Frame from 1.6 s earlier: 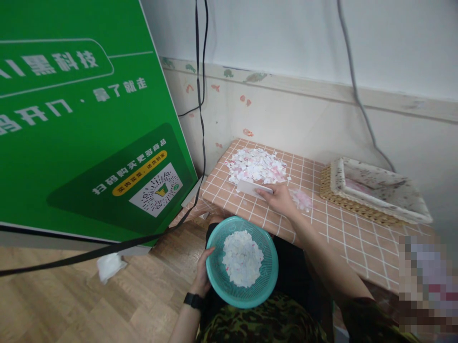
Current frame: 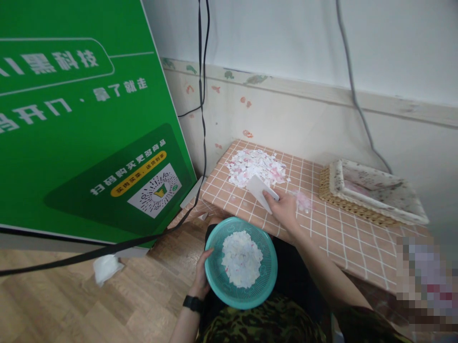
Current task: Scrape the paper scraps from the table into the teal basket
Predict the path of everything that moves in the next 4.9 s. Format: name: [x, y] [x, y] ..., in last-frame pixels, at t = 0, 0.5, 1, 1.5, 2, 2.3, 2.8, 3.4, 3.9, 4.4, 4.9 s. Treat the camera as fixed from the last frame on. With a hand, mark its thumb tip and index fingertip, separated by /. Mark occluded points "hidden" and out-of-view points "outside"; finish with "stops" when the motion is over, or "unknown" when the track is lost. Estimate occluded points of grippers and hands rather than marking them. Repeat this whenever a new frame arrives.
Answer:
teal plastic basket: [240, 263] [241, 263] [230, 253] [225, 245] [225, 243] [226, 243] [225, 244] [226, 245] [228, 247] stops
white plastic scraper: [262, 193] [273, 193] [259, 204] [253, 201] [256, 201] [248, 200] [235, 182] [258, 190] [265, 192] [259, 195] [255, 216]
left hand: [213, 250]/[219, 250] [213, 250]/[218, 250] [203, 245]/[208, 244] [195, 234]/[200, 233] [195, 230]/[200, 228] [196, 230]/[201, 228] [196, 231]/[202, 228] [197, 233]/[203, 229] [199, 233]/[204, 231] stops
right hand: [266, 193]/[264, 193] [277, 193]/[275, 195] [263, 207]/[259, 205] [258, 202]/[254, 201] [259, 202]/[256, 203] [252, 198]/[249, 199] [240, 184]/[236, 184] [263, 194]/[259, 193] [267, 194]/[263, 193] [265, 196]/[261, 196] [263, 216]/[255, 215]

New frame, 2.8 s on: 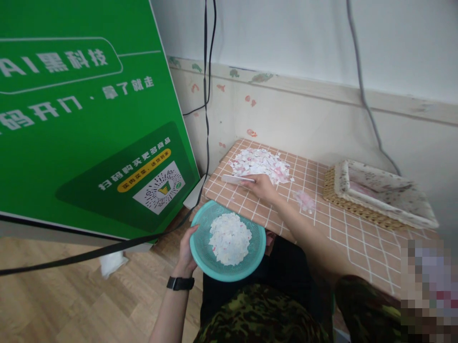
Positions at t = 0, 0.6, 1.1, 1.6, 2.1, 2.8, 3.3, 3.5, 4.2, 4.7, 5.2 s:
teal plastic basket: [228, 241] [228, 243] [231, 244] [232, 244] [233, 244] [232, 245] [230, 248] [230, 250] [235, 254] [237, 255] [242, 257]
white plastic scraper: [238, 180] [262, 189] [269, 191] [262, 194] [258, 214] [246, 201] [252, 200] [258, 202] [271, 200] [292, 200] [293, 203]
left hand: [199, 228]/[205, 225] [200, 229]/[206, 226] [202, 230]/[207, 228] [204, 231]/[210, 228] [204, 230]/[210, 229] [204, 230]/[209, 228] [202, 236]/[209, 233] [202, 237]/[207, 235] [206, 239]/[210, 239] [210, 240]/[214, 238] [215, 238]/[220, 237]
right hand: [244, 183]/[240, 182] [267, 193]/[262, 192] [270, 193]/[266, 192] [269, 196]/[264, 195] [266, 215]/[258, 214] [255, 202]/[249, 197] [259, 198]/[259, 189] [265, 199]/[266, 191] [275, 195]/[276, 187] [298, 195]/[299, 187] [300, 203]/[298, 196]

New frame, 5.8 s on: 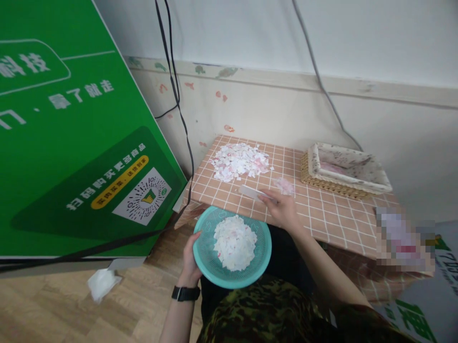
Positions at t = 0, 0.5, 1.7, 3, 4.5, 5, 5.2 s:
white plastic scraper: [256, 195] [248, 194] [259, 217] [260, 211] [270, 214] [273, 212] [275, 212]
left hand: [203, 233]/[209, 232] [201, 233]/[207, 231] [199, 237]/[205, 234] [197, 241]/[203, 239] stops
right hand: [263, 199]/[258, 193] [254, 193]/[250, 190] [235, 195]/[234, 194] [242, 187]/[240, 188] [250, 192]/[247, 190] unknown

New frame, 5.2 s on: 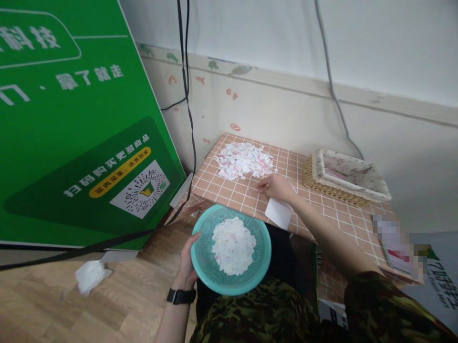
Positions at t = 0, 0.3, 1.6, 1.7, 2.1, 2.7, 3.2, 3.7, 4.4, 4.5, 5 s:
teal plastic basket: [230, 250] [231, 250] [216, 247] [216, 248] [216, 248] [212, 248] [225, 251] [235, 250] [239, 249] stops
white plastic scraper: [278, 212] hidden [274, 214] [273, 214] [268, 212] [298, 275] [304, 301] [286, 190] [262, 197] [270, 196] [312, 182]
left hand: [201, 236]/[207, 235] [201, 236]/[207, 234] [187, 240]/[192, 236] [187, 239]/[192, 235] [186, 240]/[190, 235] [183, 241]/[186, 237] [197, 244]/[202, 238] [208, 239]/[214, 235] [214, 239]/[217, 236] [214, 240]/[216, 236] [218, 242]/[219, 238]

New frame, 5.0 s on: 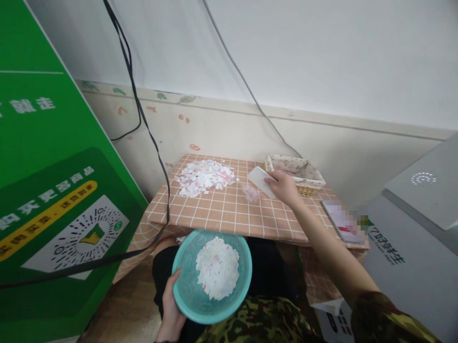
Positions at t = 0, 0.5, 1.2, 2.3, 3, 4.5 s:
white plastic scraper: [263, 182] [252, 181] [227, 186] [222, 184] [222, 184] [227, 187]
right hand: [267, 180]/[263, 175] [258, 183]/[253, 178] [230, 189]/[229, 181] [226, 184]/[221, 180] [224, 185]/[221, 181] [229, 186]/[227, 182]

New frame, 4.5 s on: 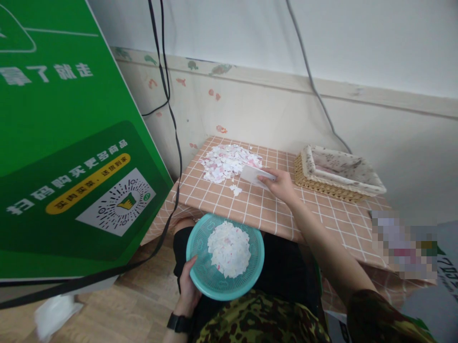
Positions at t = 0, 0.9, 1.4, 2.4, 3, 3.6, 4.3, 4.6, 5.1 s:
white plastic scraper: [257, 177] [241, 173] [244, 173] [251, 176] [250, 175] [252, 174] [241, 171] [247, 173] [252, 179]
right hand: [260, 177]/[257, 171] [245, 171]/[241, 167] [246, 169]/[243, 165] [253, 171]/[249, 167] [255, 172]/[250, 168] [255, 172]/[250, 168] [246, 169]/[241, 164] [251, 170]/[246, 165] [255, 174]/[251, 171]

